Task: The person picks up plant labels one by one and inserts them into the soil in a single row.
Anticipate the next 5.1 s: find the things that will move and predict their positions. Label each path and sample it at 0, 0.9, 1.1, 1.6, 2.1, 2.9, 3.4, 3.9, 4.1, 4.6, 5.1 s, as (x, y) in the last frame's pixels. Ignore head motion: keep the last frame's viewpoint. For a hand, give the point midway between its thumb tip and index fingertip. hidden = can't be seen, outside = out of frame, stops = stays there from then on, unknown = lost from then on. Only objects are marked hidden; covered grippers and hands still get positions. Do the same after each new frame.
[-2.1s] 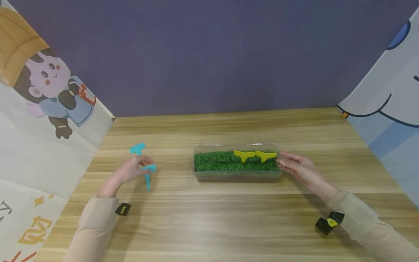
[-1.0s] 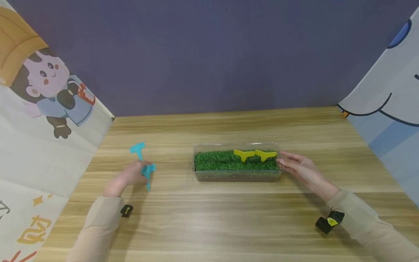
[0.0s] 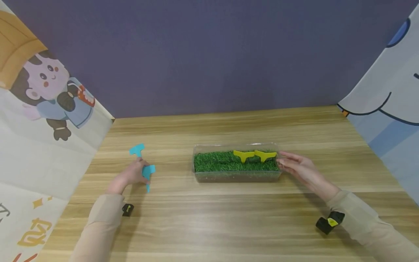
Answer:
blue T-shaped plant label: (148, 172) (145, 172) (146, 171) (148, 168) (155, 160) (176, 146) (192, 143) (206, 145) (211, 146) (219, 148) (222, 151)
left hand: (149, 176) (146, 170) (147, 168) (151, 164) (157, 156) (178, 142) (194, 140) (208, 142) (213, 143) (222, 146) (227, 149)

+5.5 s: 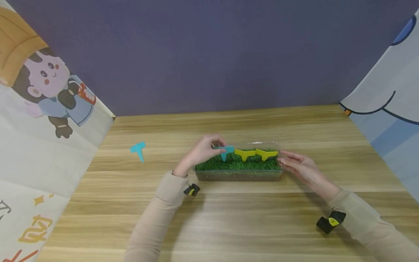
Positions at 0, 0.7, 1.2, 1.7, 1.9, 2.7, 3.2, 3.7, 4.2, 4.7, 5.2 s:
left hand: (228, 150) (228, 153) (229, 154) (231, 155) (230, 155) (223, 153) (214, 154) (201, 154) (185, 153) (168, 150) (155, 146)

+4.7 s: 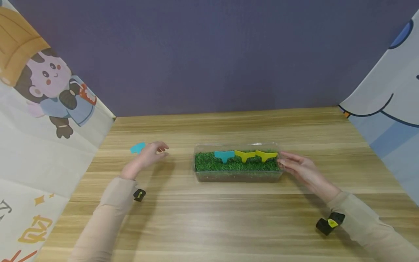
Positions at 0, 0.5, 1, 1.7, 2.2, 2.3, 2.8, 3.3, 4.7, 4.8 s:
left hand: (168, 151) (155, 147) (144, 145) (139, 147) (139, 149) (139, 149) (137, 150) (136, 152) (141, 144) (141, 143)

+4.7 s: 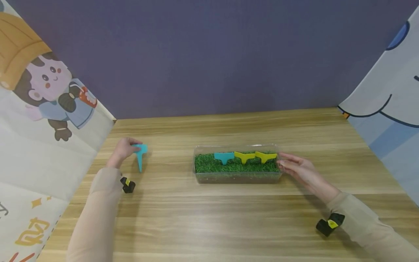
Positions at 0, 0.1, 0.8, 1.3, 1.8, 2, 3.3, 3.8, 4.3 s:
blue T-shaped plant label: (139, 152) (141, 151) (155, 141) (168, 136) (179, 137) (183, 137) (200, 148) (202, 152) (202, 155)
left hand: (140, 146) (141, 145) (156, 135) (169, 131) (180, 131) (184, 132) (201, 144) (203, 148) (205, 152)

